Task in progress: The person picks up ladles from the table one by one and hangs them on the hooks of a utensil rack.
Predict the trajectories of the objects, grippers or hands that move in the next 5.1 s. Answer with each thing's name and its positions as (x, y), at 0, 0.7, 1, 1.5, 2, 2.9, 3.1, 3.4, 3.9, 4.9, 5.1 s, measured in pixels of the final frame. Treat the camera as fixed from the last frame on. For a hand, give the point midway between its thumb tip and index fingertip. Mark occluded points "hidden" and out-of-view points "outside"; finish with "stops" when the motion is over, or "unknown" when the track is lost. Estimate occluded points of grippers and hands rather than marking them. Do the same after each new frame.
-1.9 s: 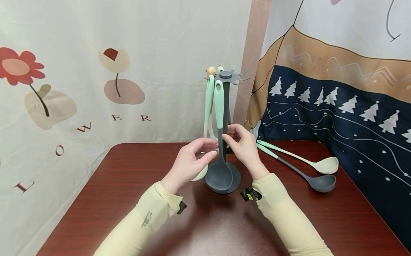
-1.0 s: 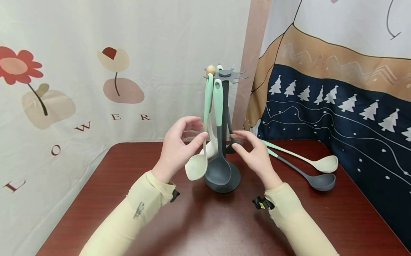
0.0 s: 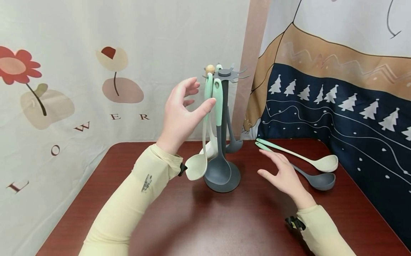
dark gray ladle with mint handle: (300, 171) (300, 171) (300, 171) (300, 171) (300, 171) (300, 171) (300, 171) (298, 169) (296, 169) (285, 158) (284, 156)
left hand: (200, 89) (205, 77) (207, 76) (208, 77) stops
right hand: (254, 161) (269, 166) (273, 165) (277, 163) (279, 160) (277, 160) (278, 160) (280, 166) (285, 167) (278, 159) (277, 157)

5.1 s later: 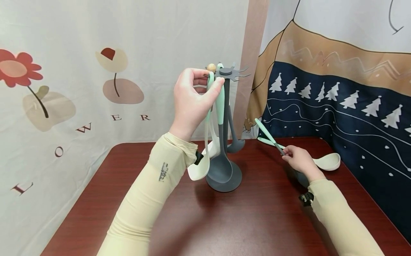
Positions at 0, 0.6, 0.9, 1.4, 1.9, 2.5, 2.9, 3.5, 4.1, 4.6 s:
dark gray ladle with mint handle: (285, 155) (280, 145) (278, 140) (273, 132) (270, 126) (266, 118) (262, 115) (258, 114) (253, 114) (250, 116)
right hand: (278, 156) (275, 147) (273, 142) (268, 136) (264, 132) (259, 125) (255, 124) (250, 122) (246, 123) (242, 125)

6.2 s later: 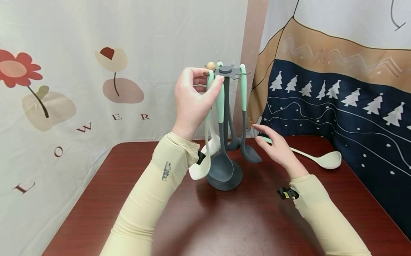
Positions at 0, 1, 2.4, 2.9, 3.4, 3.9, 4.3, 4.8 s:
right hand: (249, 132) (257, 145) (273, 148) (278, 147) (282, 150) (287, 153) (295, 154) (299, 157)

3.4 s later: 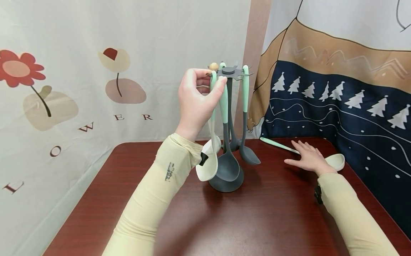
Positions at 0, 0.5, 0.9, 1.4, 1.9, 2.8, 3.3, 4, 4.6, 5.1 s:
cream ladle with mint handle: (306, 155) (306, 155) (306, 155) (306, 158) (308, 159) (306, 160) (302, 156) (294, 150) (288, 139) (283, 130)
right hand: (284, 152) (289, 155) (298, 156) (302, 159) (303, 161) (301, 162) (297, 158) (291, 153) (285, 145) (277, 139)

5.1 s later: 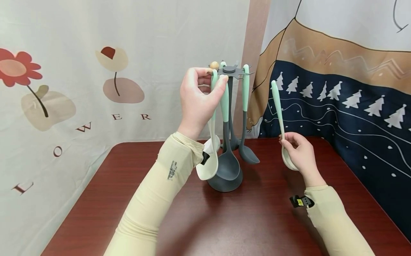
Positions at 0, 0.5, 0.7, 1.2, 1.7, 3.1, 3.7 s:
cream ladle with mint handle: (283, 130) (279, 123) (277, 121) (270, 121) (263, 125) (250, 129) (248, 130)
right hand: (276, 139) (272, 134) (269, 133) (262, 136) (255, 138) (248, 145) (254, 147)

